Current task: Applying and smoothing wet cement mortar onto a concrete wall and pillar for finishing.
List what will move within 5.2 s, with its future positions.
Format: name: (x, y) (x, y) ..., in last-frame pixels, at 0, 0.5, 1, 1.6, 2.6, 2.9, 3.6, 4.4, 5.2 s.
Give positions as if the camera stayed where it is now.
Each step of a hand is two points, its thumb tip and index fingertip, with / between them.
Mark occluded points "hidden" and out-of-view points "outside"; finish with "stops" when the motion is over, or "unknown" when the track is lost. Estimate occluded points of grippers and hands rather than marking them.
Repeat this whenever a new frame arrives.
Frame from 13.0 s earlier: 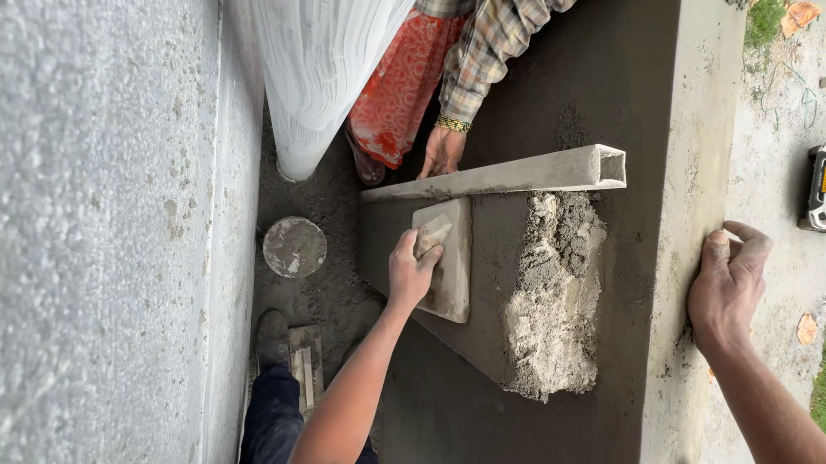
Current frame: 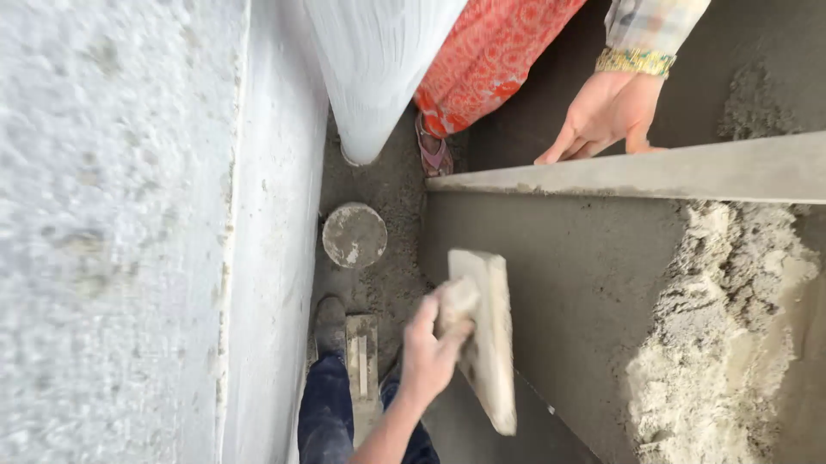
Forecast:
square white plastering float: (483, 335) (378, 297) (393, 313) stops
hollow metal straightedge tube: (645, 174) (645, 174) (566, 163) (503, 179) (479, 206) (498, 209) (501, 37) (406, 186) (449, 199)
left hand: (468, 322)/(453, 287) (384, 303)/(370, 294) (459, 197)/(476, 171) (493, 178)/(508, 165) (523, 178)/(556, 170) (550, 177)/(593, 164) (543, 141)/(583, 83) (495, 183)/(504, 164) (515, 160)/(521, 168)

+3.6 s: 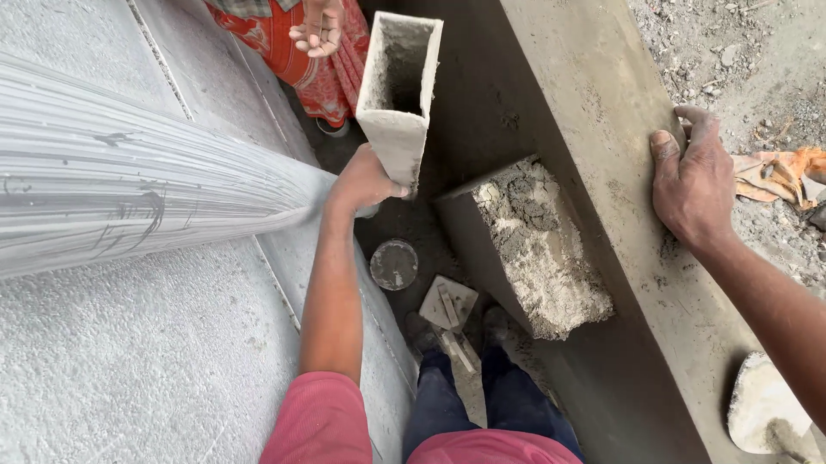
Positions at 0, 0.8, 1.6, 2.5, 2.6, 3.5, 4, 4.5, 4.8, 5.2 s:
hollow metal straightedge tube: (398, 113) (404, 220) (439, 210) (448, 227) (459, 234) (454, 192) (452, 202) (460, 229) (468, 248) (486, 269)
left hand: (405, 196)/(406, 161) (425, 207)/(424, 193) (429, 188)/(438, 187) (442, 214)/(444, 209) (465, 236)/(450, 221) (433, 201)/(425, 182) (447, 199)/(437, 183) (457, 218)/(444, 197) (462, 231)/(447, 208) (480, 260)/(466, 241)

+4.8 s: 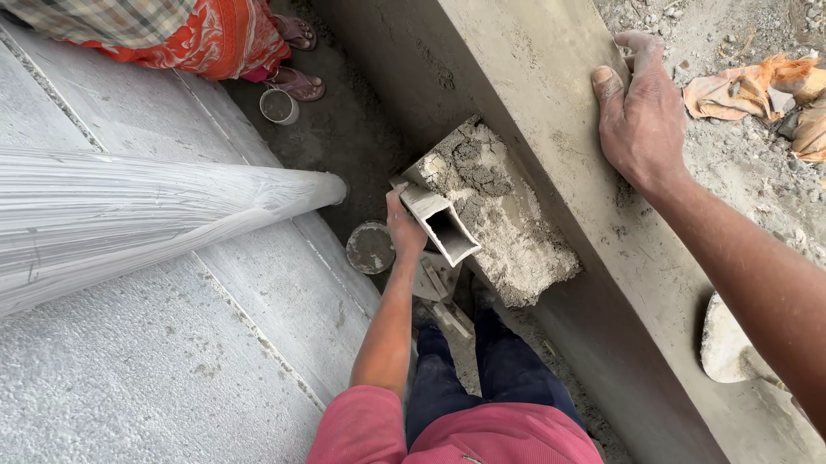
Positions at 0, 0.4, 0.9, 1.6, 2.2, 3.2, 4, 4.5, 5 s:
hollow metal straightedge tube: (436, 222) (457, 240) (281, 223) (272, 229) (313, 303) (283, 127) (341, 170) stops
left hand: (425, 206)/(405, 185) (448, 233)/(431, 215) (412, 258)/(371, 243) (421, 299)/(350, 304) (376, 310)/(319, 325) (328, 137)/(305, 125) (303, 147)/(284, 158) (426, 336)/(427, 337) (447, 391)/(443, 387)
right hand: (600, 72)/(623, 40) (605, 66)/(627, 36) (606, 71)/(629, 41) (610, 67)/(633, 37) (606, 76)/(629, 47) (607, 62)/(628, 32) (617, 71)/(625, 49) (616, 54)/(621, 41) outside/(602, 434)

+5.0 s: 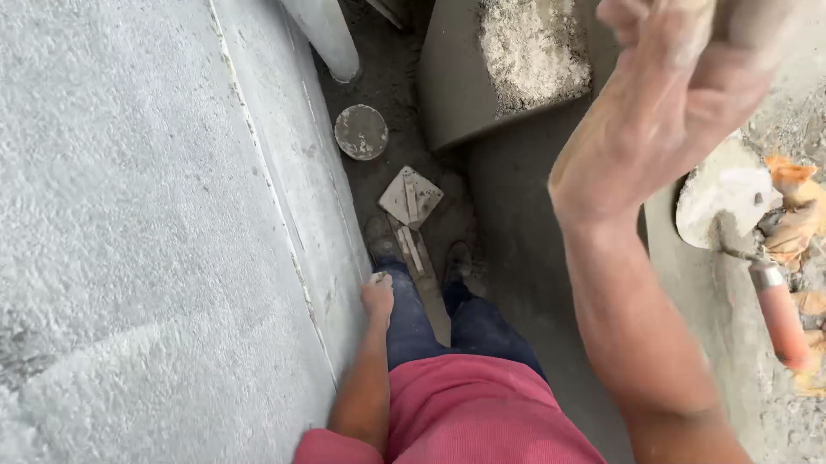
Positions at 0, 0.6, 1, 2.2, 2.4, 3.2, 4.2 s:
square white plastering float: (410, 197) (410, 197) (411, 197) (437, 224) stops
long wooden float: (413, 253) (413, 253) (417, 254) (400, 213) (410, 192) (390, 235) (389, 214)
steel trowel with orange handle: (729, 209) (729, 209) (729, 209) (729, 209) (729, 209) (695, 224) hidden
left hand: (384, 277)/(381, 275) (413, 247)/(401, 250) (426, 262)/(418, 265) (410, 224)/(397, 212) (409, 194)/(404, 183) (384, 234)/(383, 234) (398, 229)/(389, 230)
right hand: (587, 111)/(587, 98) (448, 237)/(447, 239) (411, 202)/(426, 192) (543, 295)/(562, 283) (694, 306)/(734, 304) (615, 280)/(641, 273) (401, 141)/(400, 148)

